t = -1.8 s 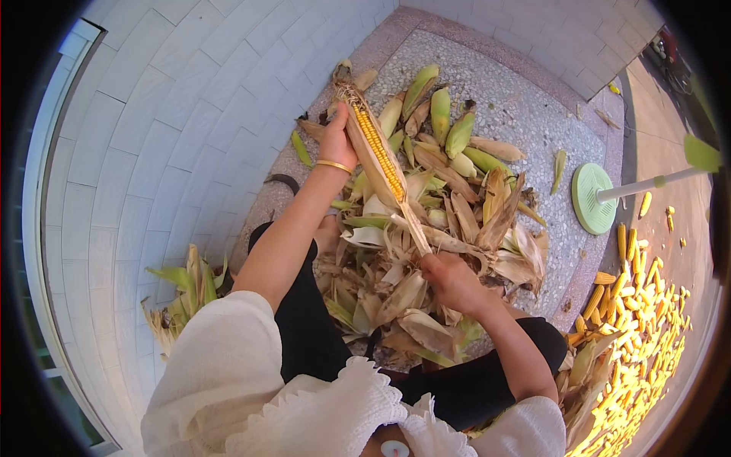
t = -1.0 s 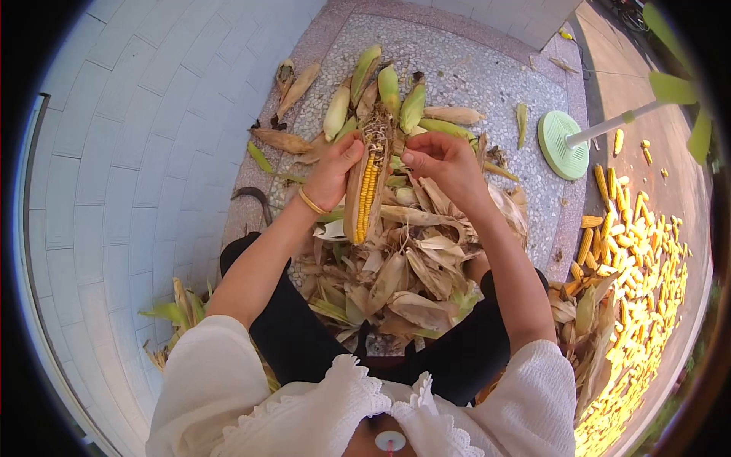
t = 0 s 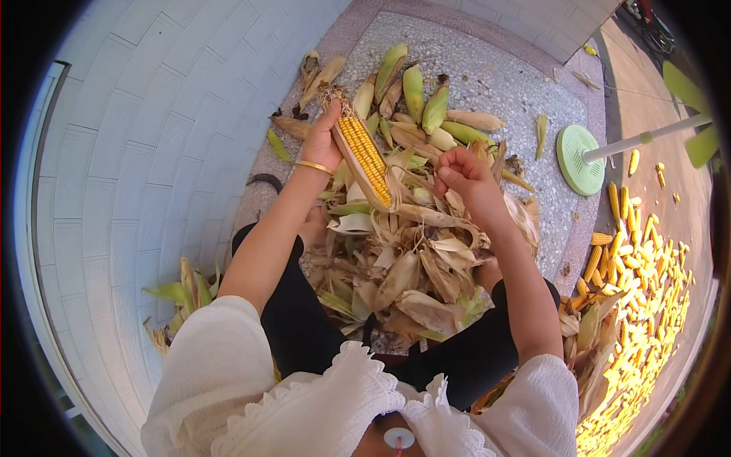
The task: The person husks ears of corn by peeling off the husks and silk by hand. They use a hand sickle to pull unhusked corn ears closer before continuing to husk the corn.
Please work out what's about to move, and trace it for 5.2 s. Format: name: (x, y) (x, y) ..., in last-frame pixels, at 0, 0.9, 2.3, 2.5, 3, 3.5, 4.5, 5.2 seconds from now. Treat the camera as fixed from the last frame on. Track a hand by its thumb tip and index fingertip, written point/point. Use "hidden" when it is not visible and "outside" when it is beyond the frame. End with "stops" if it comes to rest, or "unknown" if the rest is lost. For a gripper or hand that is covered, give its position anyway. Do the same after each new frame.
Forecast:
yellow corn ear with dry husk: (362, 158) (400, 202) (341, 153) (384, 160) (415, 183) (427, 189) (348, 126) (388, 145)
left hand: (330, 102)/(347, 109) (409, 163)/(423, 157) (299, 97)/(313, 100) (361, 103)/(382, 106) (424, 197)/(424, 169) (421, 212)/(419, 167) (341, 104)/(339, 101) (393, 129)/(393, 129)
right hand: (441, 168)/(441, 168) (435, 158)/(433, 159) (421, 213)/(424, 195) (384, 206)/(389, 190) (456, 141)/(459, 139) (460, 145)/(457, 146) (488, 171)/(503, 165) (415, 202)/(423, 197)

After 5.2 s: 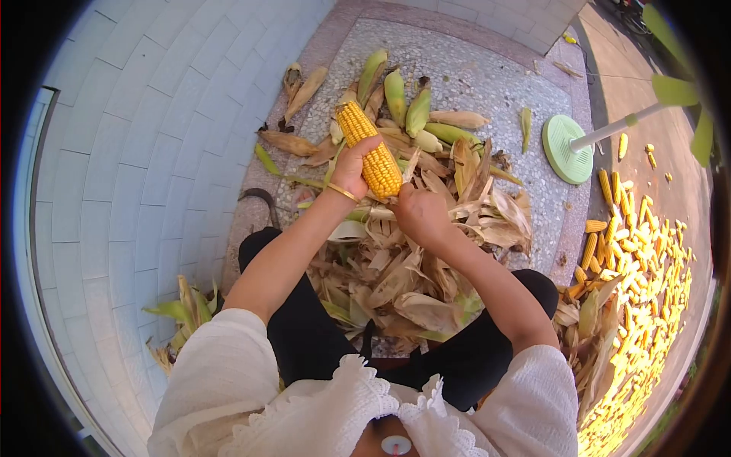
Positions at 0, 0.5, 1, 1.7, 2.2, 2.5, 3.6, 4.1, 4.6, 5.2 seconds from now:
yellow corn ear with dry husk: (369, 151) (318, 134) (390, 176) (371, 147) (420, 218) (481, 235) (672, 227) hidden hidden hidden
left hand: (373, 135)/(374, 135) (329, 131)/(335, 127) (397, 194)/(410, 161) (365, 165)/(350, 130) (394, 235)/(412, 193) (404, 235)/(427, 191) (388, 203)/(390, 182) (386, 203)/(388, 182) (379, 208)/(380, 189) (344, 201)/(330, 213)
right hand: (400, 205)/(407, 199) (399, 281)/(403, 269) (460, 154)/(449, 150) (422, 234)/(430, 199) (441, 218)/(441, 204) (498, 230)/(499, 216) (681, 244)/(685, 249) (492, 231)/(492, 215) (433, 232)/(439, 227) (439, 236)/(437, 223)

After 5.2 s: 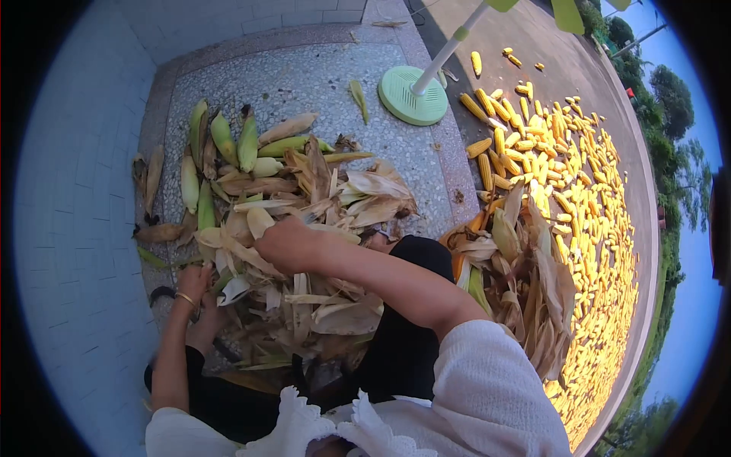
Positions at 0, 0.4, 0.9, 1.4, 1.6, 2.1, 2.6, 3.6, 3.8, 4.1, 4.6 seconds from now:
large corn ear with brown husk: (160, 233) (160, 233) (159, 233) (190, 204) (244, 225) (262, 242) (226, 245) (161, 257) (178, 255) (232, 268) (246, 224)
left hand: (210, 268)/(207, 284) (170, 269)/(158, 255) (168, 225)/(162, 240) (196, 233)/(197, 209) (242, 281)/(249, 230) (277, 275)/(261, 238) (214, 224)/(215, 213) (133, 236)/(152, 227) (152, 237)/(165, 219) (234, 254)/(241, 227) (260, 252)/(238, 215)
right hand: (280, 262)/(274, 251) (268, 265)/(262, 254) (279, 260)/(270, 248) (266, 239)/(263, 221) (250, 180)/(258, 178) (259, 196)/(268, 193) (219, 200)/(218, 203) (284, 235)/(274, 222) (276, 214)/(272, 187) (220, 223)/(229, 213) (247, 170)/(254, 176)

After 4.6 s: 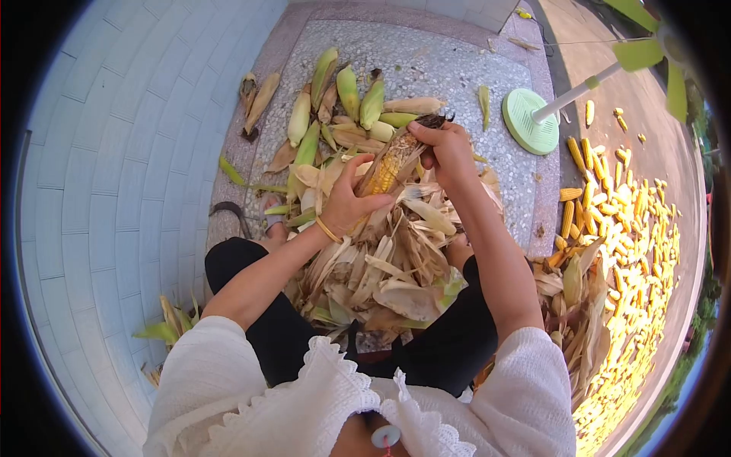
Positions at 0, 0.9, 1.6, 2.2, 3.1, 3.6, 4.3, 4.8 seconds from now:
large corn ear with brown husk: (388, 171) (251, 140) (331, 155) (301, 136) (314, 154) (321, 171) (319, 191) (290, 188)
left hand: (390, 202)/(374, 161) (232, 119)/(244, 115) (341, 150)/(331, 137) (316, 135)/(296, 118) (316, 136)/(318, 135) (320, 147)/(324, 146) (330, 189)/(330, 170) (306, 185)/(297, 161)
right hand: (411, 124)/(414, 132) (432, 141)/(434, 153) (408, 115)/(404, 131) (399, 148)/(418, 110) (358, 197)/(373, 181) (358, 205)/(367, 194) (405, 207)/(404, 195) (442, 179)/(453, 141)

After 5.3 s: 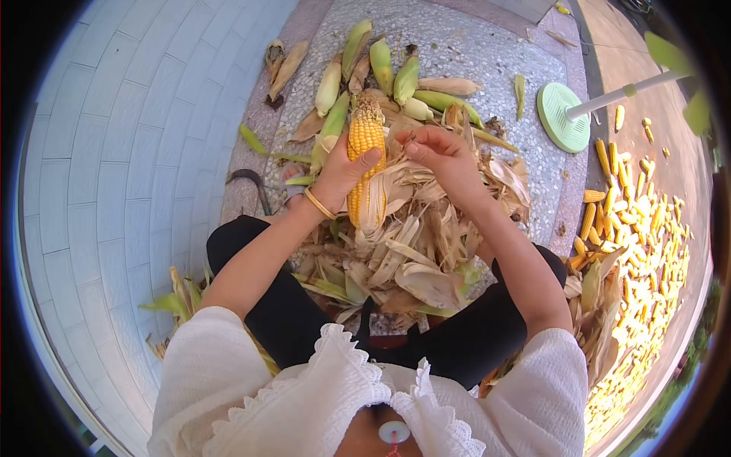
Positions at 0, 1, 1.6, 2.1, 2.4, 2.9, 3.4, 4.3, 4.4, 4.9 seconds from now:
large corn ear with brown husk: (367, 166) (350, 119) (316, 128) (384, 145) (361, 145) (354, 146) (342, 139) (374, 152) (388, 147) (413, 162)
left hand: (381, 149)/(373, 131) (344, 99)/(335, 87) (302, 102)/(306, 105) (376, 117)/(395, 103) (349, 103)/(360, 108) (339, 107)/(352, 112) (323, 102)/(339, 107) (366, 119)/(360, 119) (390, 125)/(385, 121) (373, 146)/(376, 142)
right hand: (404, 150)/(406, 152) (372, 191)/(374, 170) (418, 231)/(415, 199) (412, 128)/(400, 131) (446, 127)/(430, 133) (442, 179)/(460, 122) (406, 194)/(403, 188) (405, 200)/(421, 149) (395, 190)/(417, 140) (422, 204)/(425, 167)

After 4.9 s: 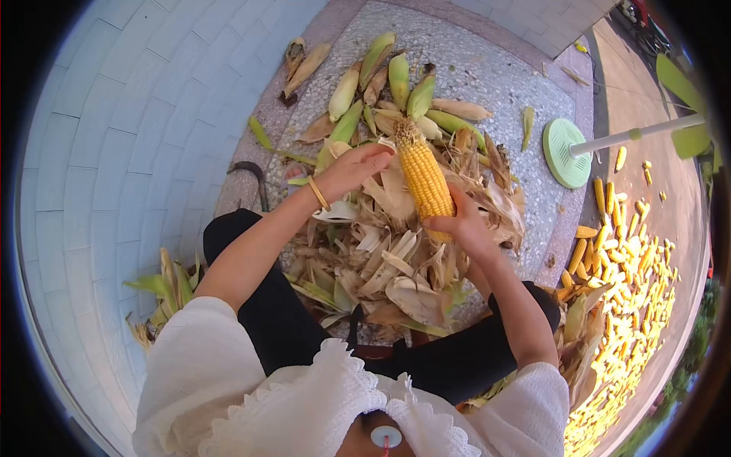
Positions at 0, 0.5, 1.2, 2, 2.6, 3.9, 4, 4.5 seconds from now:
large corn ear with brown husk: (424, 181) (384, 205) (442, 219) (479, 225) hidden hidden hidden hidden
corn ear with pale green husk: (344, 93) (344, 93) (344, 93) (344, 93) (344, 93) (347, 84) (348, 84) (368, 102)
left hand: (389, 159)/(390, 155) (382, 161)/(376, 162) (414, 235)/(431, 196) (370, 248)/(374, 232) (371, 217)/(374, 214) (342, 106)/(331, 95) (346, 106)/(331, 92) (355, 122)/(355, 114)
right hand: (427, 222)/(434, 186) (394, 247)/(413, 213) (471, 224)/(456, 210) (487, 211)/(477, 211) (520, 195)/(513, 190) (435, 236)/(436, 217) (440, 239)/(442, 218) (443, 224)/(443, 204)

